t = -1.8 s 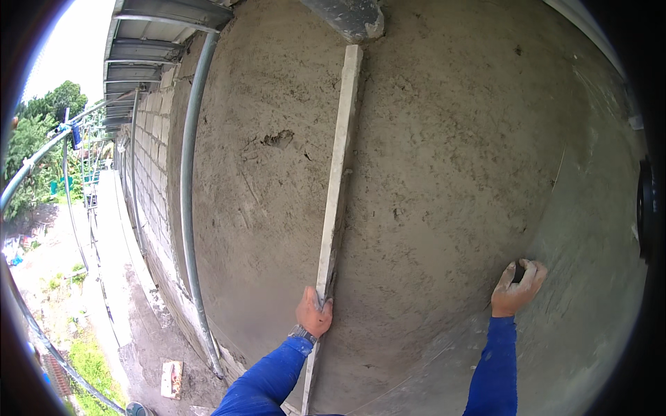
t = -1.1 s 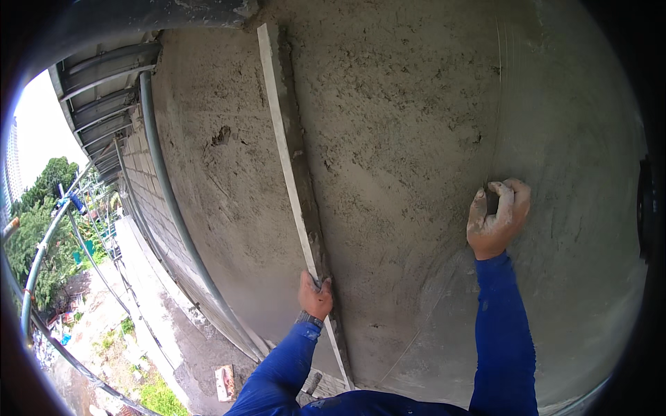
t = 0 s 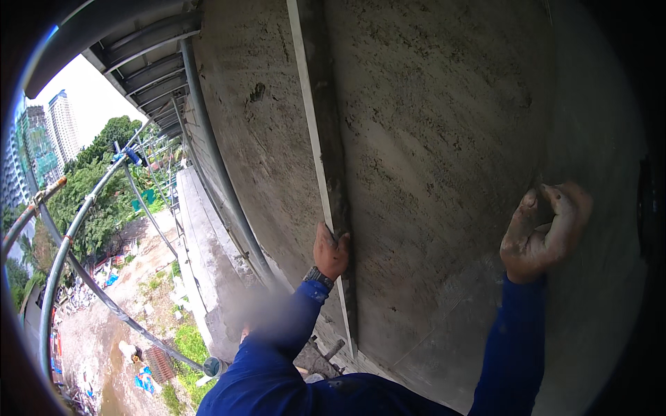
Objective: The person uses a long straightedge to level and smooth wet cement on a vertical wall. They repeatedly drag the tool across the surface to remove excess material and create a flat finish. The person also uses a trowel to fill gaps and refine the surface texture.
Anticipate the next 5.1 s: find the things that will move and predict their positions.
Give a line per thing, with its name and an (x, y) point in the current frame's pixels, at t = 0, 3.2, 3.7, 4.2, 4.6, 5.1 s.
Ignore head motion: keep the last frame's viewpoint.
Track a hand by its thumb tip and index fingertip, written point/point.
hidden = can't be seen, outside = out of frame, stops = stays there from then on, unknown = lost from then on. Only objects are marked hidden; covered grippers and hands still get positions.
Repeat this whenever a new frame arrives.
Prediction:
long metal straightedge: (331, 187) (275, 170) (375, 188) (372, 182) (385, 154) (358, 143)
left hand: (342, 233)/(327, 221) (290, 201)/(280, 196) (362, 271)/(353, 263) (379, 262)/(367, 255) (399, 242)/(384, 232) (375, 203)/(354, 192)
right hand: (535, 192)/(546, 183) (578, 204)/(592, 198) (547, 175)/(561, 176) (522, 179)/(533, 182) (509, 188)/(521, 186) (509, 193)/(519, 188)

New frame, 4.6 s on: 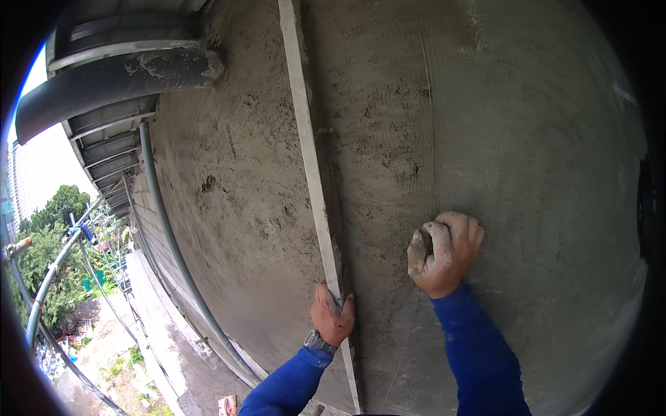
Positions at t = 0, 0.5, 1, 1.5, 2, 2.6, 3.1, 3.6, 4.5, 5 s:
long metal straightedge: (324, 229) (302, 223) (309, 193) (291, 164) (295, 196) (245, 171) (305, 221) (362, 243) (298, 257) (348, 311)
left hand: (348, 297)/(333, 292) (322, 270)/(303, 264) (327, 239)/(307, 230) (302, 177)/(283, 172) (309, 226)/(284, 214) (251, 165)/(232, 162) (321, 261)/(305, 259) (374, 310)/(358, 305) (314, 270)/(299, 268) (361, 332)/(348, 324)
right hand: (419, 233)/(428, 229) (421, 236)/(428, 231) (416, 235)/(424, 233) (421, 236)/(427, 232) (423, 234)/(429, 232) (421, 229)/(428, 232) (424, 228)/(431, 225) (420, 231)/(427, 232) outside outside

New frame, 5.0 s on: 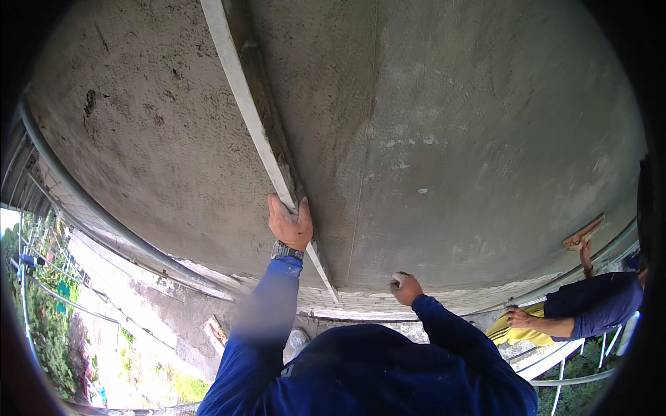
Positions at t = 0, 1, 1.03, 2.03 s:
long metal straightedge: (279, 177) (239, 173) (250, 181) (308, 197)
left hand: (301, 198)/(283, 193) (260, 160)/(226, 164) (266, 169)/(235, 173) (313, 206)/(296, 199)
right hand: (392, 286)/(393, 284) (535, 132)/(554, 128) (531, 130)/(553, 127) (543, 131)/(561, 123)

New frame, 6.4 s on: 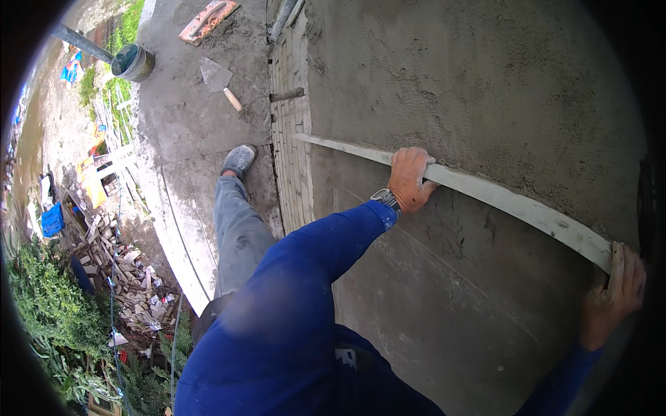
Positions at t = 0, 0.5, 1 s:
long metal straightedge: (442, 175) (472, 225) (454, 163)
left hand: (440, 181)/(430, 159) (472, 233)/(462, 207) (441, 171)/(441, 146)

